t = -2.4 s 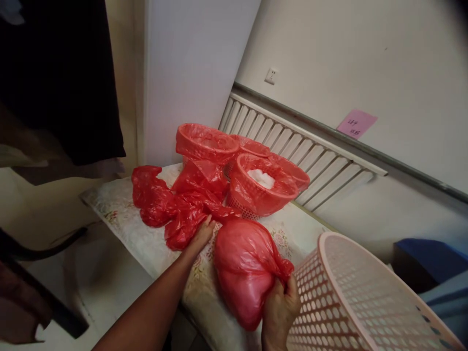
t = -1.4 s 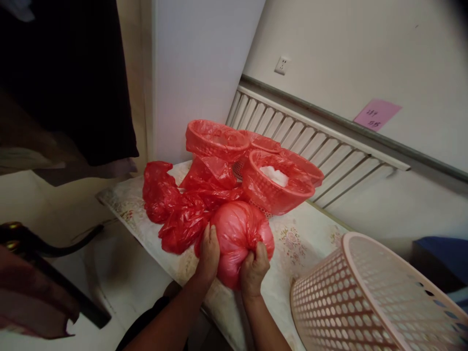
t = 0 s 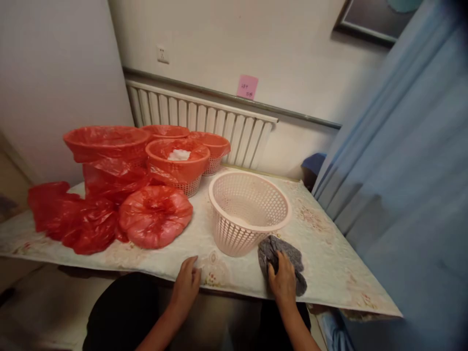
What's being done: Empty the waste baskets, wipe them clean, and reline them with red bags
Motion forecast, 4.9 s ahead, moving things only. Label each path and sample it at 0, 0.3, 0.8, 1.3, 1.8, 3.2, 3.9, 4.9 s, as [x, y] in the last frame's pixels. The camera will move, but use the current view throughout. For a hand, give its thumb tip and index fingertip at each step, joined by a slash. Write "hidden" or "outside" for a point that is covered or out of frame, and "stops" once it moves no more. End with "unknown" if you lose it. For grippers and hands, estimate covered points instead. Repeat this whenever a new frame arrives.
gray cleaning cloth: [282, 263] [285, 264] [283, 266] [330, 245] [239, 235] [242, 243] [257, 244] [263, 244]
left hand: [197, 268]/[198, 258] [212, 242]/[208, 230] [239, 231]/[239, 212] [221, 200]/[214, 188] [218, 206]/[216, 188] [225, 208]/[221, 188] [227, 203]/[223, 186] [225, 203]/[222, 188]
right hand: [271, 264]/[276, 252] [281, 262]/[287, 251] [288, 263]/[292, 255] [327, 252]/[326, 245] [240, 233]/[234, 217] [247, 232]/[244, 229] [271, 240]/[265, 224] [276, 237]/[267, 230]

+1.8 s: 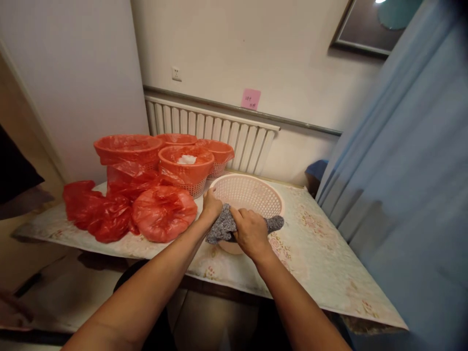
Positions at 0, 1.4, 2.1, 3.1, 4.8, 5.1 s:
pale pink perforated waste basket: [246, 208] [248, 207] [252, 211] [250, 212] [247, 222] [247, 222]
gray cleaning cloth: [233, 225] [235, 232] [248, 234] [253, 234] hidden [283, 222]
right hand: [236, 226]/[230, 212] [242, 226]/[239, 223] [263, 234]/[258, 220] [267, 231]/[260, 225] unknown

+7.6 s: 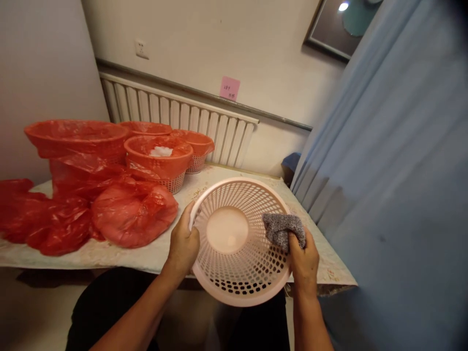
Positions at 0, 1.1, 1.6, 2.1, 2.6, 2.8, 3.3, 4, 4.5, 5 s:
pale pink perforated waste basket: [240, 241] [250, 237] [266, 255] [251, 243] [233, 227] [233, 229] [229, 233] [230, 233] [240, 234] [239, 232]
gray cleaning cloth: [283, 230] [305, 240] [276, 226] [218, 248] [220, 240] [215, 248] [220, 255] [218, 252] [215, 260] [230, 251]
left hand: [195, 228]/[196, 199] [209, 239]/[203, 215] [223, 256]/[220, 226] [206, 248]/[203, 219] [206, 240]/[209, 217] [207, 250]/[214, 228] [200, 273]/[193, 250] [204, 276]/[203, 273] [210, 248]/[211, 248] [209, 277]/[207, 269]
right hand: [293, 233]/[296, 223] [319, 246]/[327, 237] [293, 222]/[286, 214] [226, 253]/[217, 247] [225, 239]/[223, 224] [214, 256]/[209, 249] [229, 263]/[224, 249] [225, 262]/[223, 248] [227, 264]/[221, 252] [239, 261]/[236, 244]

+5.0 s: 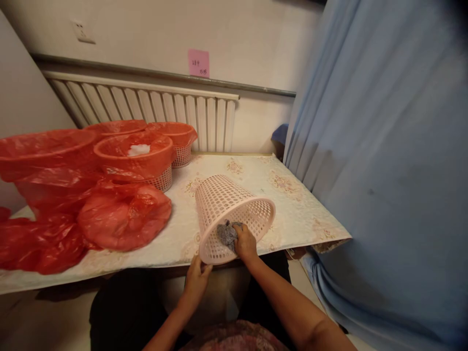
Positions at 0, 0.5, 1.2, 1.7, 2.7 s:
gray cleaning cloth: [228, 234] [218, 243] [234, 234] [232, 236] [221, 243]
left hand: [210, 262]/[207, 255] [208, 245]/[209, 248] [219, 260]/[220, 257] [204, 243]/[207, 242] [209, 251]/[209, 256]
right hand: [238, 241]/[233, 226] [220, 244]/[217, 235] [238, 237]/[234, 227] [240, 236]/[233, 227] [225, 243]/[221, 236]

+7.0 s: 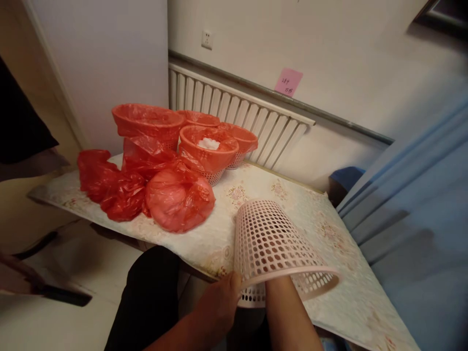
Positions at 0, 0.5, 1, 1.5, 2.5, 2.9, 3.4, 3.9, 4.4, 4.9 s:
pale pink perforated waste basket: [276, 253] [275, 252] [273, 251] [280, 251] [286, 251] [279, 253] [280, 249] [278, 253] [283, 249] [281, 253]
gray cleaning cloth: hidden hidden hidden [259, 294] [249, 274] [254, 270] [258, 269] [253, 276] [257, 271] [254, 280]

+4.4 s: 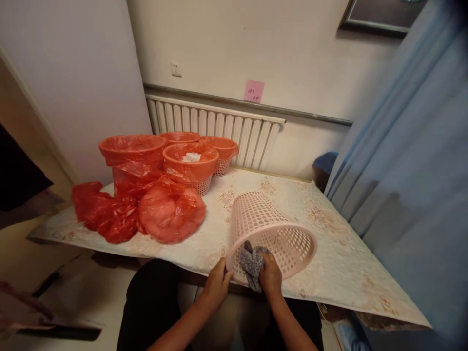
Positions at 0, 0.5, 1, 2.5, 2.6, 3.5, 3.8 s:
pale pink perforated waste basket: [268, 237] [264, 240] [262, 238] [262, 239] [262, 241] [246, 241] [245, 240]
gray cleaning cloth: [252, 265] [250, 273] [314, 279] [293, 255] [289, 270] [265, 235] [270, 240]
left hand: [230, 272]/[232, 267] [221, 266]/[223, 266] [225, 262]/[227, 264] [223, 267]/[226, 266] [221, 269]/[224, 268] [225, 249]/[236, 226] [221, 254]/[234, 230]
right hand: [266, 267]/[258, 253] [263, 275]/[255, 259] [329, 276]/[333, 265] [311, 253]/[309, 242] [299, 266]/[300, 257] [281, 233]/[274, 223] [285, 239]/[281, 229]

